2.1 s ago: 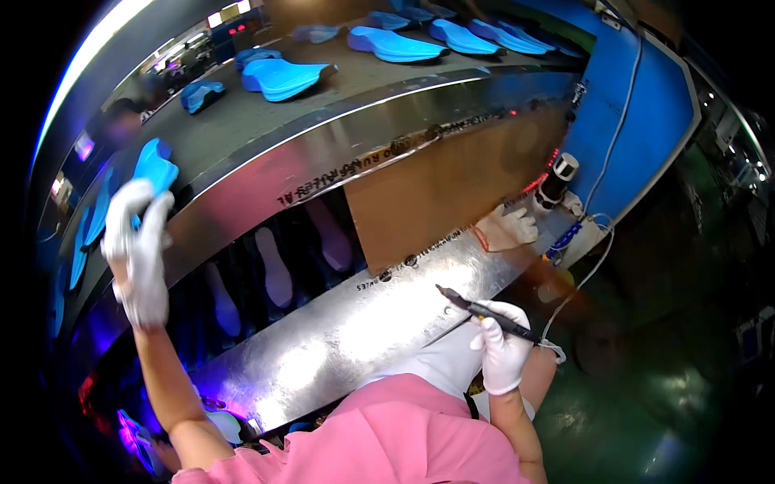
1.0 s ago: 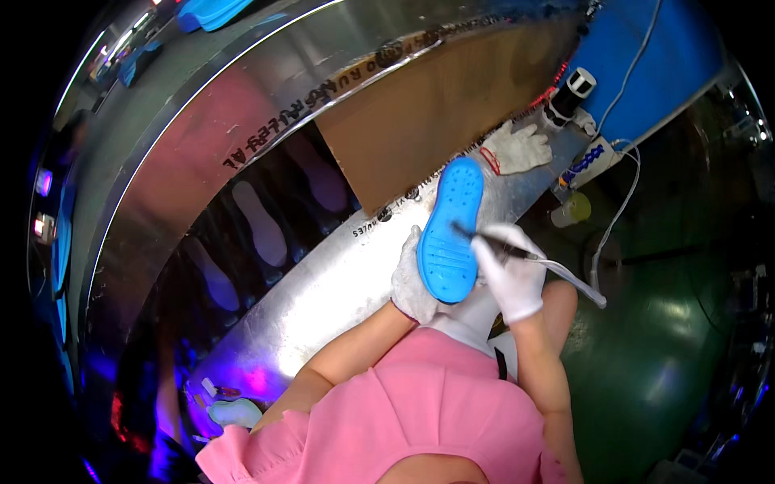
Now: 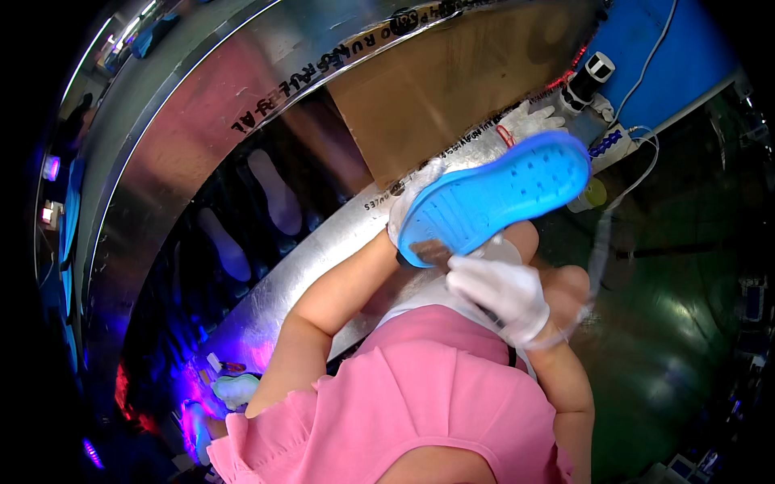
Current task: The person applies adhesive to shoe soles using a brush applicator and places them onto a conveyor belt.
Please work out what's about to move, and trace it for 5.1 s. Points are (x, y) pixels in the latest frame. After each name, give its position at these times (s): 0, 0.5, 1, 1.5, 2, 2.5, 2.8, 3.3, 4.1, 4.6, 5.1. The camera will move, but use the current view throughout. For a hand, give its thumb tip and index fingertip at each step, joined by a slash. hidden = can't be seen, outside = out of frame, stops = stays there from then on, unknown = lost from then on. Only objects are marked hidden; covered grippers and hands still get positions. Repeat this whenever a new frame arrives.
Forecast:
black adhesive brush with tube: (463, 281) (473, 281) (495, 274) (520, 256) (491, 281) (506, 251) (515, 259) (555, 245) (488, 221) (455, 284) (450, 294)
blue shoe sole: (494, 198) (492, 223) (481, 212) (459, 183) hidden hidden hidden hidden hidden hidden hidden
blue shoe sole: hidden hidden hidden hidden hidden (65, 195) (62, 217) (432, 198) (470, 199) (455, 181) (480, 199)
left hand: (434, 158)/(493, 186) (467, 169)/(472, 177) (447, 170)/(461, 163) (418, 164)/(441, 153) (106, 179)/(189, 75) (74, 210)/(75, 211) (73, 224)/(72, 221) (436, 276)/(438, 270) (440, 205)/(481, 208) (407, 177)/(475, 177) (428, 161)/(479, 186)
right hand: (468, 287)/(459, 274) (475, 294)/(464, 279) (494, 293)/(484, 276) (507, 279)/(508, 262) (472, 287)/(485, 270) (498, 261)/(501, 242) (498, 261)/(505, 244) (549, 234)/(551, 226) (480, 225)/(489, 213) (450, 275)/(455, 263) (454, 291)/(449, 280)

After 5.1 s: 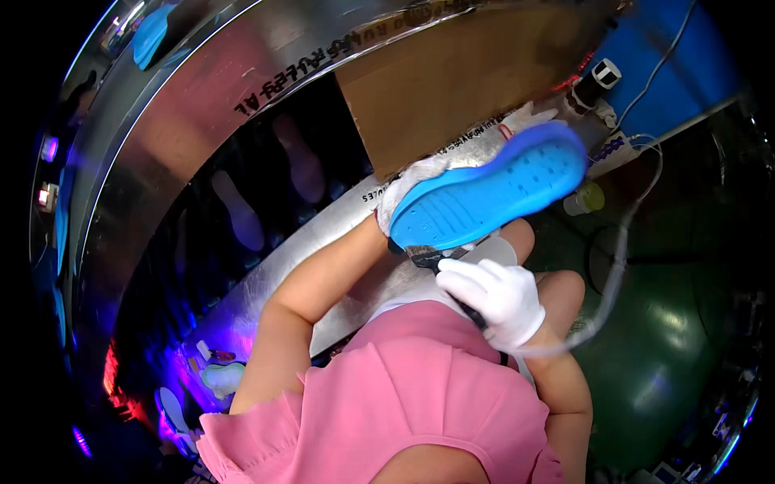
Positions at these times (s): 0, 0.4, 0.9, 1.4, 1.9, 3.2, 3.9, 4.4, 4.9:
black adhesive brush with tube: (454, 283) (479, 274) (503, 269) (522, 268) (535, 299) (545, 247) (473, 232) (525, 218) (497, 269)
blue shoe sole: (487, 191) (484, 225) (483, 213) (474, 198) (392, 217) hidden hidden hidden hidden
blue shoe sole: (151, 34) (151, 34) (151, 34) (151, 34) (151, 34) (386, 171) (439, 192) (456, 190) (447, 176)
left hand: (435, 153)/(484, 180) (454, 200)/(475, 194) (457, 171)/(474, 171) (428, 154)/(443, 151) (354, 193)/(399, 187) (397, 286)/(395, 282) (408, 196)/(453, 202) (406, 198)/(464, 200) (402, 191)/(454, 191)
right hand: (458, 280)/(454, 269) (463, 287)/(460, 272) (490, 283)/(487, 268) (508, 280)/(506, 265) (507, 305)/(527, 288) (539, 248)/(546, 239) (454, 221)/(462, 218) (488, 228)/(497, 217) (457, 264)/(465, 255)

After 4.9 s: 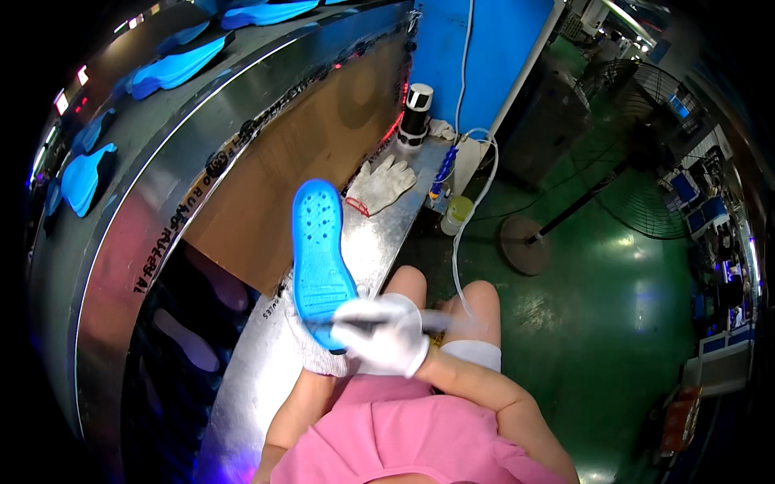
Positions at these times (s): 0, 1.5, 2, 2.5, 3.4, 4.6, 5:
black adhesive brush with tube: (369, 323) (361, 339) (377, 320) (405, 301) (392, 319) (381, 307) (397, 283)
blue shoe sole: (322, 263) (353, 300) (335, 280) (318, 272) hidden hidden hidden
left hand: (285, 294)/(326, 275) (326, 271)/(343, 269) (295, 250)/(314, 241) (261, 243)/(314, 254) (98, 335)/(128, 255) unknown
right hand: (336, 334)/(337, 325) (371, 345)/(355, 335) (384, 331)/(371, 320) (402, 321)/(395, 309) (386, 332)/(393, 307) (376, 319)/(377, 297) (394, 290)/(396, 276)

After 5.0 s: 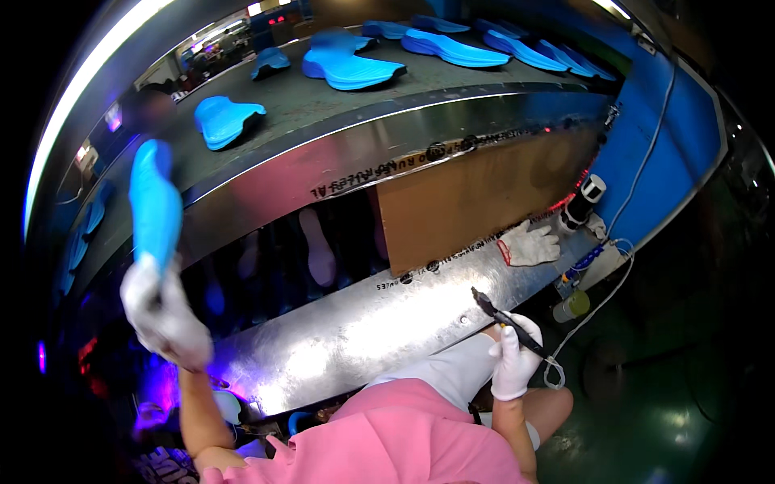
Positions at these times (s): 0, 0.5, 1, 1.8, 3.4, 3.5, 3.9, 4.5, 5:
black adhesive brush with tube: (511, 324) (499, 303) (477, 337) (456, 343) (477, 362) (500, 351) (492, 359) (496, 344) (454, 331)
blue shoe sole: (155, 208) (453, 294) (458, 291) (460, 274) (448, 290) (465, 279) (432, 299) hidden hidden
blue shoe sole: (226, 121) (226, 121) (226, 121) (226, 121) hidden hidden hidden hidden (105, 193)
left hand: (170, 272)/(160, 267) (433, 343)/(438, 334) (429, 291)/(465, 300) (421, 267)/(477, 276) (435, 262)/(464, 255) (448, 252)/(488, 274) (408, 279)/(450, 284) (125, 162)/(119, 157) (96, 199)/(89, 191)
right hand: (507, 327)/(513, 319) (500, 302)/(501, 302) (464, 325)/(470, 320) (453, 338)/(461, 328) (480, 367)/(473, 354) (479, 348)/(486, 336) (475, 363)/(485, 348) (487, 350)/(498, 333) (443, 342)/(452, 324)

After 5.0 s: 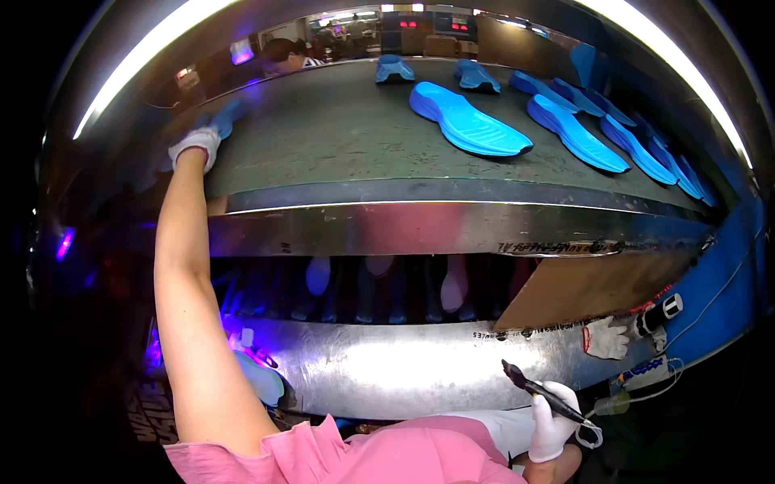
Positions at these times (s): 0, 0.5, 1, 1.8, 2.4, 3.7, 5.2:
black adhesive brush with tube: (545, 393) (576, 402) (581, 403) (549, 393) (532, 410) (531, 419) (583, 421)
blue shoe sole: (218, 123) (266, 101) (536, 361) (550, 370) (554, 353) (549, 377) hidden
left hand: (212, 124)/(205, 112) (275, 111)/(268, 95) (514, 404)/(518, 401) (528, 357)/(548, 373) (523, 337)/(561, 369) (563, 345)/(565, 346) (629, 252)/(631, 227)
right hand: (533, 400)/(545, 387) (575, 402)/(580, 394) (582, 402)/(583, 398) (544, 385)/(555, 380) (527, 406)/(537, 399) (532, 426)/(535, 408) (573, 423)/(583, 414)

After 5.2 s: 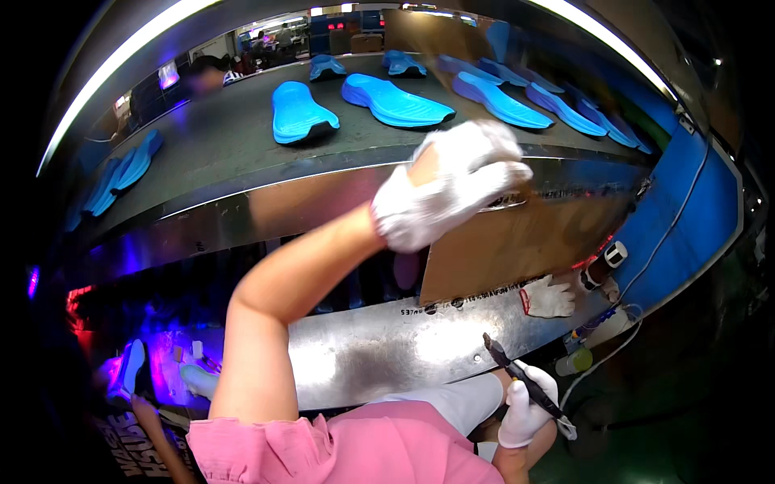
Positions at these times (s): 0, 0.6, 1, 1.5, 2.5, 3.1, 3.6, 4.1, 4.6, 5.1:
black adhesive brush with tube: (524, 380) (498, 369) (479, 366) (507, 364) (474, 369) (451, 382) (458, 386) (464, 384) (482, 385) (500, 387)
blue shoe sole: (139, 160) (139, 160) (135, 169) (195, 160) (462, 328) (479, 316) (497, 330) (486, 354) (482, 339) (479, 326)
left hand: (512, 191)/(517, 167) (289, 93)/(305, 74) (127, 196)/(123, 190) (199, 195)/(193, 178) (435, 320)/(469, 337) (439, 310)/(486, 329) (466, 298)/(496, 325) (477, 319)/(482, 327) (468, 309)/(484, 309) (455, 313)/(479, 299)
right hand: (513, 383)/(523, 372) (485, 374)/(497, 359) (464, 374)/(474, 358) (499, 365)/(508, 354) (461, 361)/(467, 358) (450, 377)/(456, 367) (453, 387)/(454, 376) (458, 388)/(459, 375) (480, 390)/(480, 377) (498, 393)/(497, 381)

